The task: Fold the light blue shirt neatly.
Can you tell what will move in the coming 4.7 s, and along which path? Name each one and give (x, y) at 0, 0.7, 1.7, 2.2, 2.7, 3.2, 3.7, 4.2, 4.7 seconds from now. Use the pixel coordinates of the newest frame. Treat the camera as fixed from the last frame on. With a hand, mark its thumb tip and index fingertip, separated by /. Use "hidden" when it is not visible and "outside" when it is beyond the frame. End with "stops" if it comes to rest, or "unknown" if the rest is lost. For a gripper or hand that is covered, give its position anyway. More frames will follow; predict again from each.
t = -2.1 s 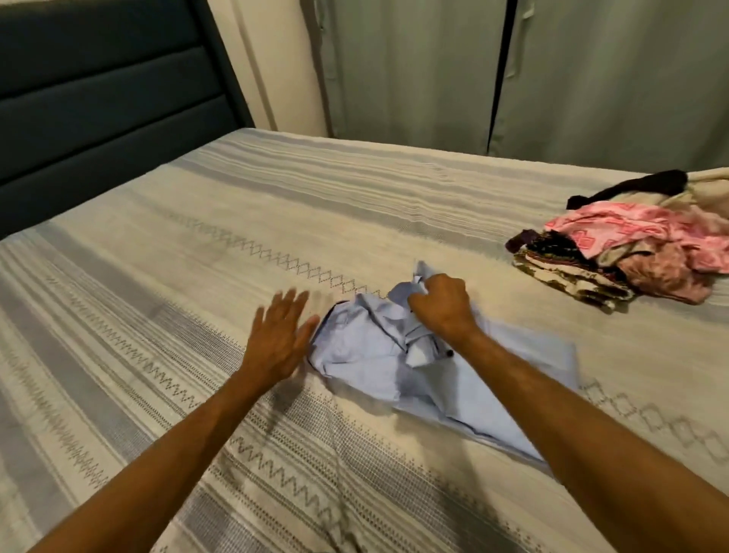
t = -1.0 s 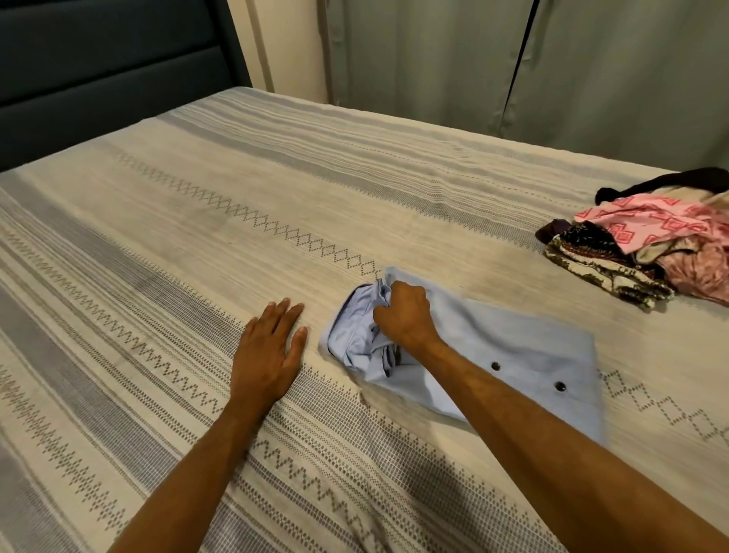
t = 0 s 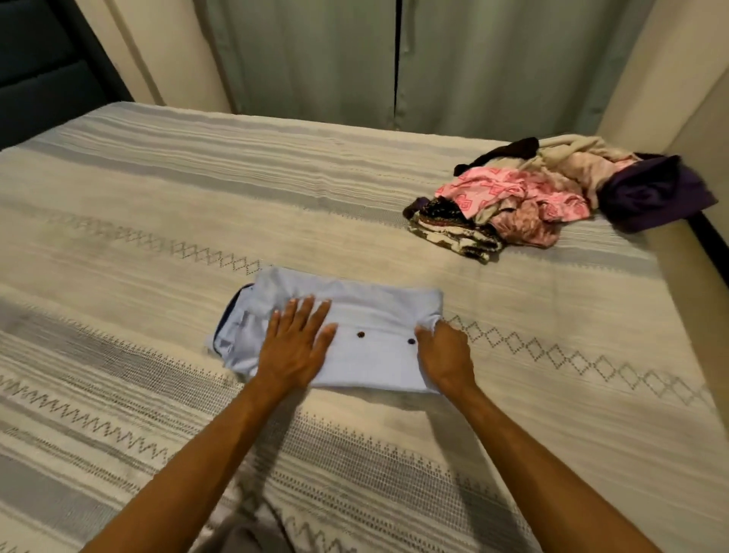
light blue shirt: (336, 333) (535, 397) (477, 389) (445, 391) (454, 387) (460, 409) (461, 472) (463, 477) (316, 273)
left hand: (330, 329)/(325, 301) (490, 350)/(480, 312) (445, 397)/(428, 361) (376, 365)/(385, 345) (437, 378)/(419, 364) (411, 391)/(417, 358) (365, 422)/(361, 465) (427, 455)/(417, 461) (287, 253)/(268, 264)
right hand: (422, 326)/(422, 345) (625, 381)/(634, 399) (411, 353)/(420, 365) (470, 311)/(471, 325) (479, 378)/(489, 378) (540, 436)/(531, 425) (566, 444)/(574, 426) (496, 485)/(497, 448) (346, 270)/(348, 266)

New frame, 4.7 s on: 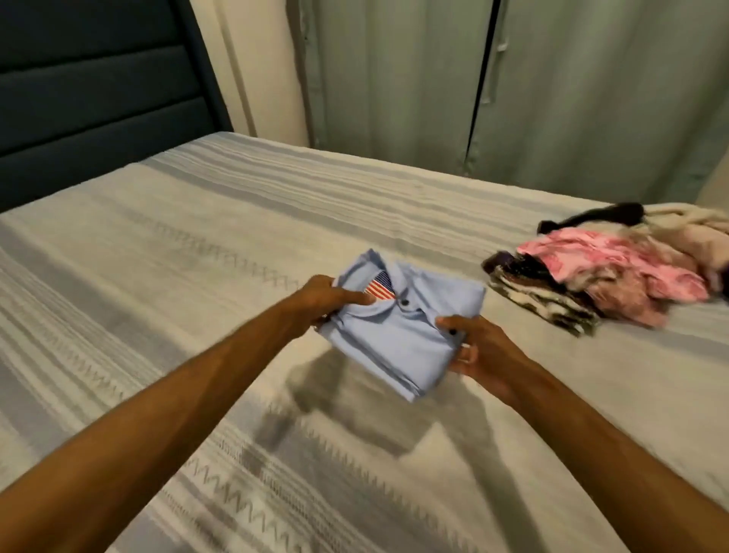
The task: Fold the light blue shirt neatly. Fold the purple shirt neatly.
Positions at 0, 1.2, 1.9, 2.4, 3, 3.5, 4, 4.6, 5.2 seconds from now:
light blue shirt: (401, 324) (309, 276) stops
left hand: (377, 301)/(352, 307) (589, 398)/(551, 357) (636, 356)/(602, 319) (685, 197)/(683, 234) unknown
right hand: (436, 328)/(434, 321) (660, 429)/(655, 425) (672, 334)/(679, 328) outside unknown

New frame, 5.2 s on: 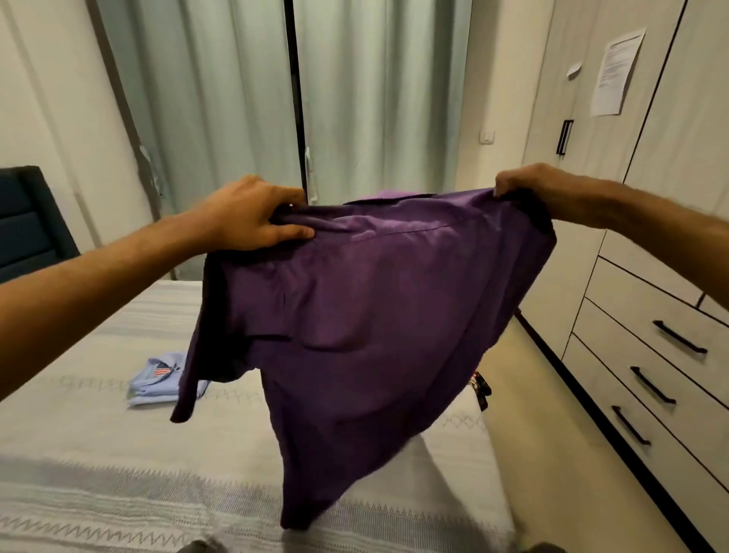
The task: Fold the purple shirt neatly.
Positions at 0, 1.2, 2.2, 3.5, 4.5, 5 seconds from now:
purple shirt: (370, 319) (554, 272) (336, 430) (348, 487) (350, 515) (350, 483)
left hand: (315, 233)/(291, 221) (449, 196)/(447, 197) (192, 432)/(198, 458) (166, 550)/(164, 545) (193, 532)/(186, 492) (315, 402)/(310, 377)
right hand: (491, 196)/(501, 213) (631, 134)/(626, 149) (345, 519)/(334, 476) outside (458, 500)/(461, 499) (422, 403)/(421, 389)

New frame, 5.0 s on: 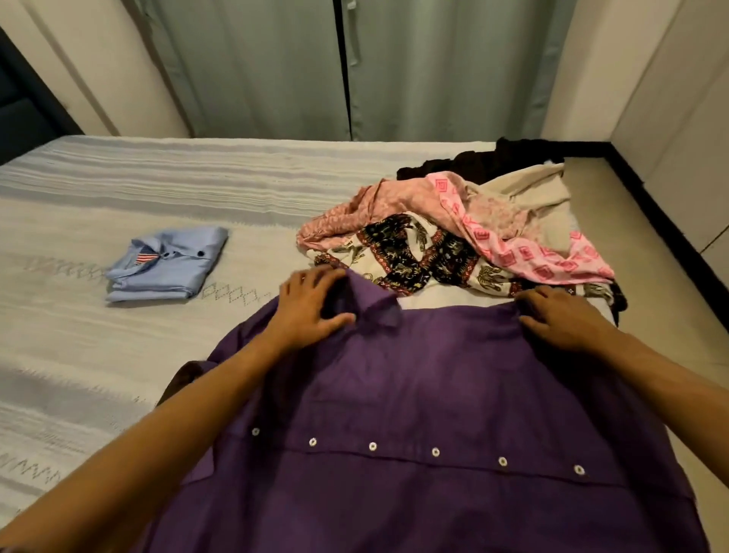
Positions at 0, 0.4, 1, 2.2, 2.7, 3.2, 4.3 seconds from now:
purple shirt: (404, 428) (409, 416) (404, 419) (420, 417) (418, 419) (416, 424) (426, 430)
left hand: (353, 314)/(345, 274) (359, 274)/(347, 262) (302, 304)/(289, 315) (386, 295)/(369, 289) (386, 282)/(372, 282) (380, 325)/(375, 304) (364, 340)/(350, 328)
right hand: (524, 321)/(521, 299) (531, 310)/(535, 303) (571, 313)/(581, 322) (561, 298)/(555, 298) (570, 302)/(576, 299) (578, 317)/(608, 298) (610, 367)/(637, 386)

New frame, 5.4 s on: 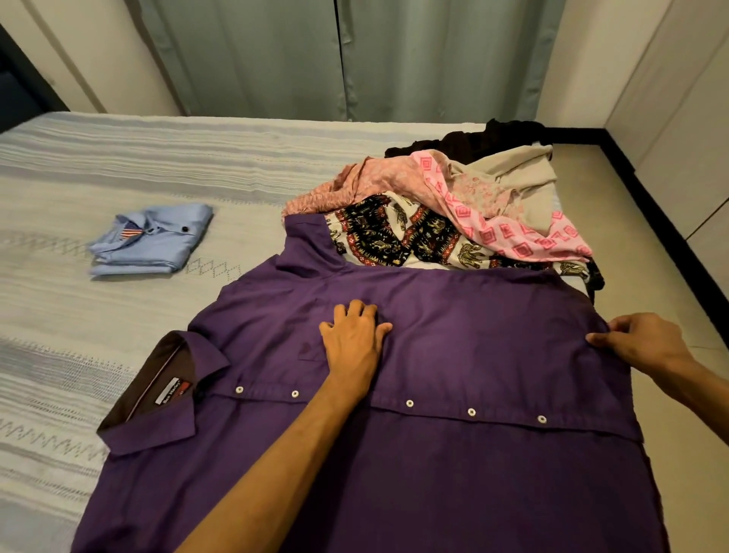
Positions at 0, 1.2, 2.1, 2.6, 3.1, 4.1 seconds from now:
purple shirt: (393, 405) (387, 402) (290, 391) (152, 272) hidden hidden
left hand: (387, 322)/(373, 312) (345, 338)/(340, 338) (262, 360)/(267, 355) outside unknown
right hand: (587, 336)/(600, 347) (492, 274)/(507, 250) (228, 299)/(223, 296) outside/(426, 6) unknown

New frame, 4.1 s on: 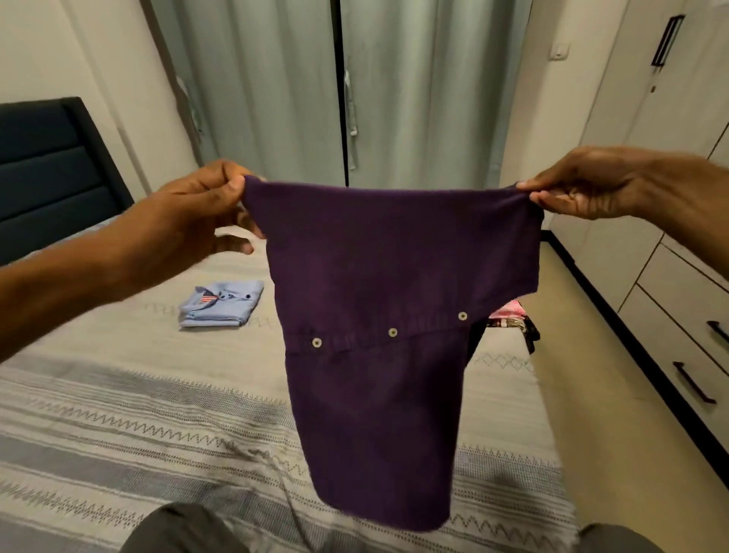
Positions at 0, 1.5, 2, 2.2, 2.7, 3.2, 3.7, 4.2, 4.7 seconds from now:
purple shirt: (387, 331) (378, 364) (378, 391) (380, 407) (376, 393) (374, 390) (374, 401) (375, 385) (368, 386)
left hand: (247, 182)/(252, 200) (265, 267)/(259, 259) (283, 356)/(282, 346) (280, 410)/(275, 402) (287, 317)/(282, 311) (306, 317)/(305, 313) (430, 367)/(442, 356) (426, 357)/(428, 349) (439, 404)/(424, 390)
right hand: (525, 186)/(517, 189) (457, 248)/(461, 248) (444, 320)/(446, 316) (469, 386)/(467, 378) (447, 308)/(448, 305) (415, 299)/(417, 297) stops

